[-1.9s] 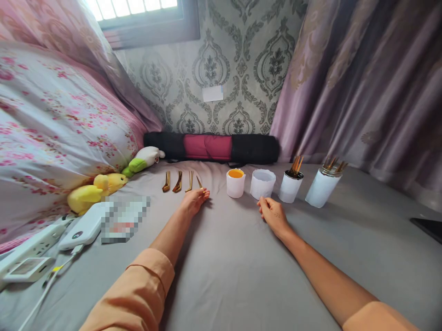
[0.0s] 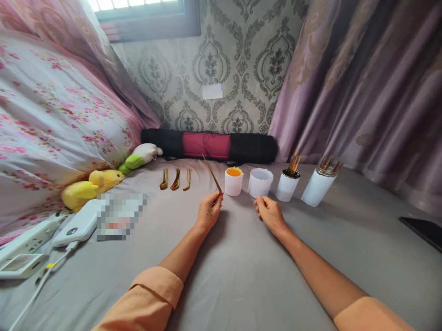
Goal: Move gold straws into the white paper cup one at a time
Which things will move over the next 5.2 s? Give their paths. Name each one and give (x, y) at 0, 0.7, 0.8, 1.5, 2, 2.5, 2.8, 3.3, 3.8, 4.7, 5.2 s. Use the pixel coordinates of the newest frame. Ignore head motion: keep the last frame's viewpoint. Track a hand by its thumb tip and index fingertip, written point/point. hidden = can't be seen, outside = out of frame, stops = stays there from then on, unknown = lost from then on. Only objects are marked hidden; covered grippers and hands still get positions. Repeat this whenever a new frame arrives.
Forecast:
gold straw: (213, 177) (223, 173) (226, 173) (250, 183) (253, 193) (260, 198) (258, 199) (259, 200) (259, 199) (259, 205) (259, 201)
left hand: (223, 198)/(227, 194) (226, 201)/(229, 197) (226, 201)/(230, 198) (230, 205)/(236, 201) (231, 208)/(236, 203) (232, 211)/(237, 207) (232, 210)/(236, 209) (232, 206)/(236, 207) (236, 202)/(238, 206) (249, 224)/(253, 219) (248, 223)/(251, 217)
right hand: (258, 196)/(255, 205) (257, 197)/(254, 205) (257, 197)/(255, 204) (255, 199)/(251, 204) (251, 202)/(249, 199) (253, 198)/(249, 200) (253, 198)/(249, 201) (254, 199)/(251, 201) (256, 198)/(252, 201) (258, 201)/(256, 205) (269, 179)/(267, 184)

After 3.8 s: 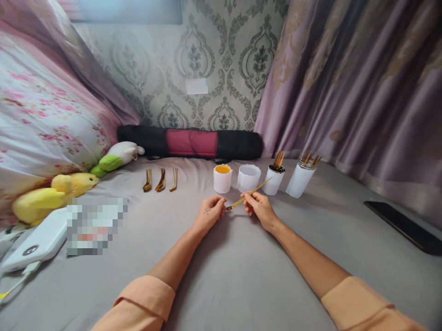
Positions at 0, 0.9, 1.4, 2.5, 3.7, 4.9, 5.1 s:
gold straw: (248, 194) (249, 200) (249, 196) (291, 159) (290, 155) (282, 162) (283, 162)
left hand: (226, 199)/(228, 203) (240, 219)/(243, 215) (238, 219)/(241, 212) (229, 206)/(232, 205) stops
right hand: (245, 194)/(242, 196) (248, 196)/(245, 200) (258, 174)/(255, 180) (319, 134)/(314, 140) (300, 136)/(297, 141) (287, 154)/(284, 159) (286, 156)/(284, 162)

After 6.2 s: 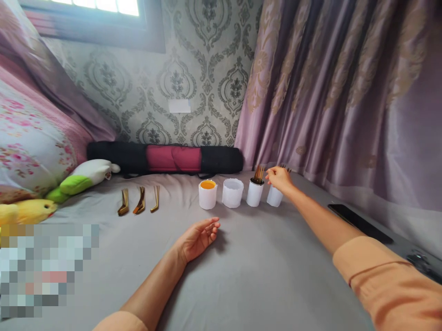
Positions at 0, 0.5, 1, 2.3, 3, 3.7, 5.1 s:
right hand: (269, 171)/(266, 174) (255, 195)/(251, 204) (231, 206)/(229, 213) stops

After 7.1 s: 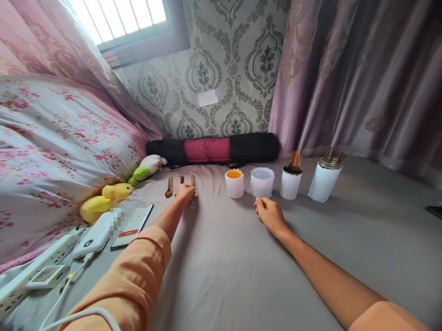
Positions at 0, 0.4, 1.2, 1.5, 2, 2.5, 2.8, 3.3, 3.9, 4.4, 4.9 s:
gold straw: (194, 183) (197, 186) (207, 192) (211, 194) (212, 195) (212, 193) (214, 193) (217, 191) (222, 185) (228, 184) (237, 186)
left hand: (197, 188)/(196, 190) (201, 188)/(202, 189) (215, 196)/(215, 194) (221, 201)/(222, 198) (225, 203)/(227, 202) (229, 208)/(230, 206) (229, 208)/(231, 205) (229, 210)/(232, 205) (233, 214)/(238, 208) (233, 214)/(238, 210) (236, 215)/(242, 211)

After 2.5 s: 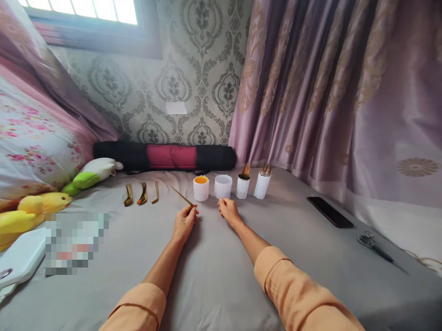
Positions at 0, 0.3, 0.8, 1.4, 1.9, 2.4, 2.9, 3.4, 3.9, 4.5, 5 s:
gold straw: (182, 196) (184, 196) (187, 194) (192, 188) (197, 188) (205, 189) (202, 190) (204, 189) (213, 196) stops
left hand: (198, 208)/(198, 206) (197, 208)/(199, 206) (198, 209)/(200, 205) (201, 211)/(205, 207) (201, 211)/(205, 208) (204, 212)/(208, 209) (202, 212)/(207, 207) (202, 213)/(208, 208) (207, 213)/(212, 211) (206, 216)/(212, 213) (208, 217)/(213, 215)
right hand: (220, 199)/(218, 205) (220, 199)/(218, 205) (221, 200)/(218, 206) (220, 200)/(218, 205) (220, 200)/(218, 206) (219, 199)/(217, 206) (218, 200)/(217, 206) (217, 199)/(215, 206) (222, 192)/(216, 200) (218, 187)/(216, 194) (217, 186)/(215, 193)

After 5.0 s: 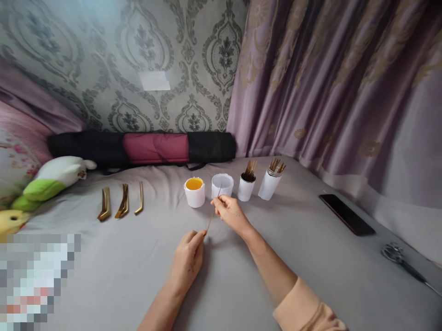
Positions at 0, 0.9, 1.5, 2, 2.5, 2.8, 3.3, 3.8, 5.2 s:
gold straw: (213, 211) (216, 208) (217, 209) (220, 210) (221, 212) (222, 213) (254, 197) (271, 169) (251, 168)
left hand: (204, 240)/(211, 233) (209, 237)/(211, 233) (204, 235)/(209, 232) (206, 237)/(210, 233) (206, 238)/(208, 234) (203, 238)/(206, 235) (196, 236)/(200, 232) stops
right hand: (215, 199)/(212, 206) (217, 197)/(214, 203) (220, 196)/(215, 202) (229, 189)/(224, 194) (238, 185)/(235, 190) (239, 187)/(237, 192) (274, 173)/(272, 178) (296, 144)/(293, 151) (252, 155)/(248, 158)

